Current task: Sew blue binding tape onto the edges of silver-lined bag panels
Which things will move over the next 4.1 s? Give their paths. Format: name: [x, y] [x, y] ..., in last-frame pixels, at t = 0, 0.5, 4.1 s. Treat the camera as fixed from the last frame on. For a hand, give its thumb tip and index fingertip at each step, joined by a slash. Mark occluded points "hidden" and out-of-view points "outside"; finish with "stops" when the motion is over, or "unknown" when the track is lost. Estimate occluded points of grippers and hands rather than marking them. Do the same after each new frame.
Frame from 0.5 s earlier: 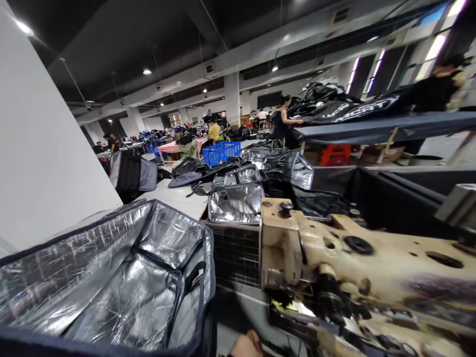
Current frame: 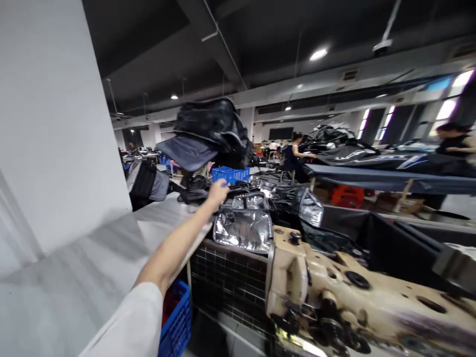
black silver-lined bag with blue binding: [208, 134] [209, 186] [209, 186]
left hand: [230, 193]/[231, 190] [295, 355]/[284, 340] [127, 250]/[130, 244]

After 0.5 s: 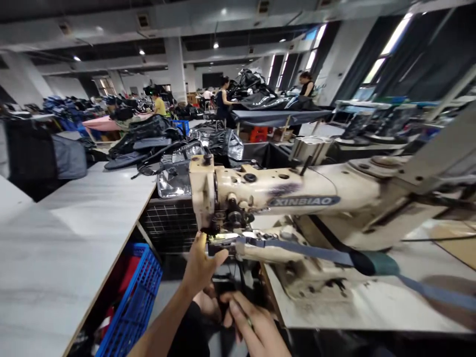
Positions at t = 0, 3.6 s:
left hand: [219, 248]/[214, 243] [18, 258]/[22, 250]
right hand: [234, 300]/[219, 301] [87, 303]/[68, 313]

